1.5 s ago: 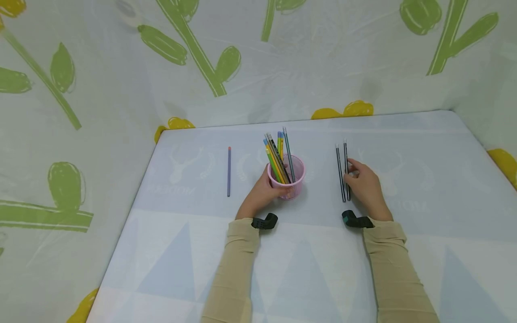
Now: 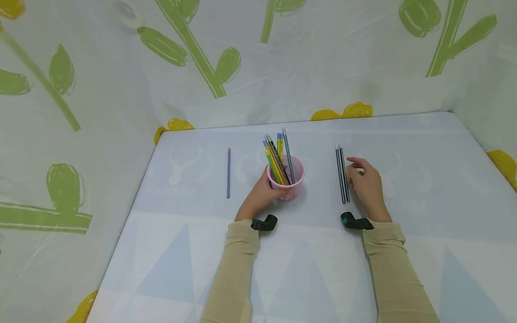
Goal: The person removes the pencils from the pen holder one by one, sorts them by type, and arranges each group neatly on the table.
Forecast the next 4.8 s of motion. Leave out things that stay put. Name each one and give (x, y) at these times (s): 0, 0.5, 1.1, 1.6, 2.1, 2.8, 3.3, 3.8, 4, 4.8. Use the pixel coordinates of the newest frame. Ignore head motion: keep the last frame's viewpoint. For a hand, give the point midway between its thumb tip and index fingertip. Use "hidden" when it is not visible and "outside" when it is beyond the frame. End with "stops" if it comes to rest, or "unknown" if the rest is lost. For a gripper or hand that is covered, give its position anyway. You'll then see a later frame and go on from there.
left hand: (285, 177) (285, 177) (285, 177) (285, 177) (285, 176) (280, 172) (274, 166) (271, 164) (270, 164) (267, 165)
right hand: (348, 161) (344, 158) (329, 160) (315, 163) (302, 168) (295, 173) stops

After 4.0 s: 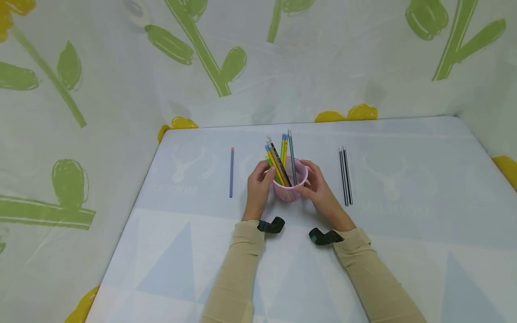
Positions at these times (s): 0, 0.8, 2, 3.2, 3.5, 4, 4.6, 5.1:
yellow pencil with blue eraser: (276, 166) (272, 168) (251, 162) (223, 167) (224, 168) (230, 166) (236, 169) (234, 170)
left hand: (274, 165) (271, 165) (244, 156) (219, 156) (220, 158) (225, 161) (234, 164) (234, 168)

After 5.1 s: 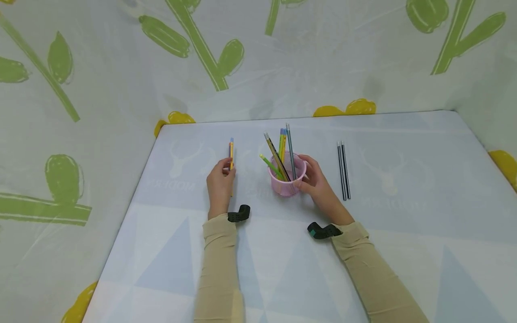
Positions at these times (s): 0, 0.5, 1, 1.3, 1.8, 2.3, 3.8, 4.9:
left hand: (232, 164) (235, 166) (239, 167) (240, 167) (241, 168) (241, 168) (263, 165) (279, 166)

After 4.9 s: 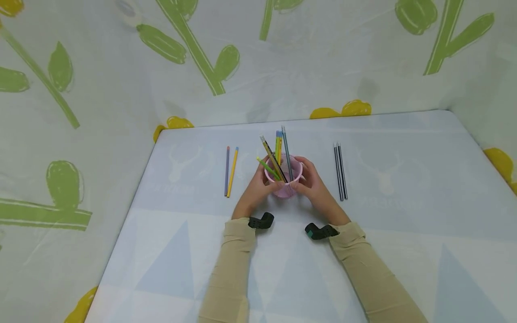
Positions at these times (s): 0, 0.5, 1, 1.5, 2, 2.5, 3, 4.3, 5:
teal striped pencil: (288, 154) (288, 154) (288, 154) (288, 154) (288, 154) (288, 154) (288, 154) (269, 178) (302, 179)
left hand: (276, 167) (280, 172) (283, 175) (285, 179) stops
right hand: (292, 170) (293, 167) (292, 166) (293, 168) (295, 167) (295, 165) (286, 171) (280, 186) (283, 184)

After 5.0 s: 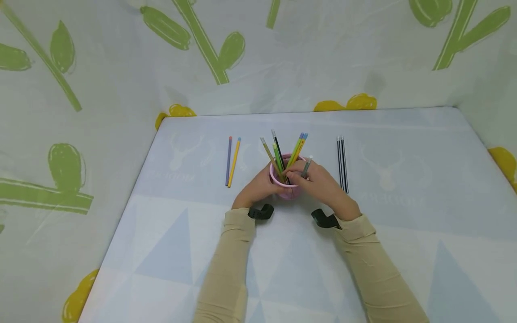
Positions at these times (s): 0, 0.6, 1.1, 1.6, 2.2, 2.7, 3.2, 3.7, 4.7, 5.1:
teal striped pencil: (305, 170) (306, 176) (309, 170) (324, 158) (356, 151) (366, 153) (366, 155) (362, 162) (355, 162) (354, 162)
right hand: (285, 176) (295, 179) (299, 173) (321, 154) (366, 130) (371, 132) (368, 138) (365, 148) (355, 156) (355, 157)

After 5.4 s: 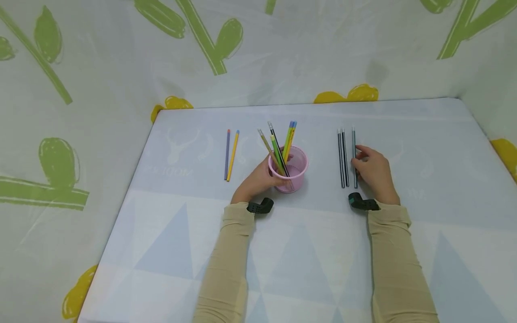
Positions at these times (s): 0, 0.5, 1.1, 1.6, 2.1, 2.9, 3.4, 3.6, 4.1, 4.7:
left hand: (288, 167) (288, 167) (287, 166) (287, 166) (286, 167) (287, 168) (285, 163) (284, 162) (277, 152) (272, 152)
right hand: (356, 152) (355, 153) (354, 151) (357, 144) (348, 142) (312, 149) (300, 156) (296, 159) (292, 164) (292, 163)

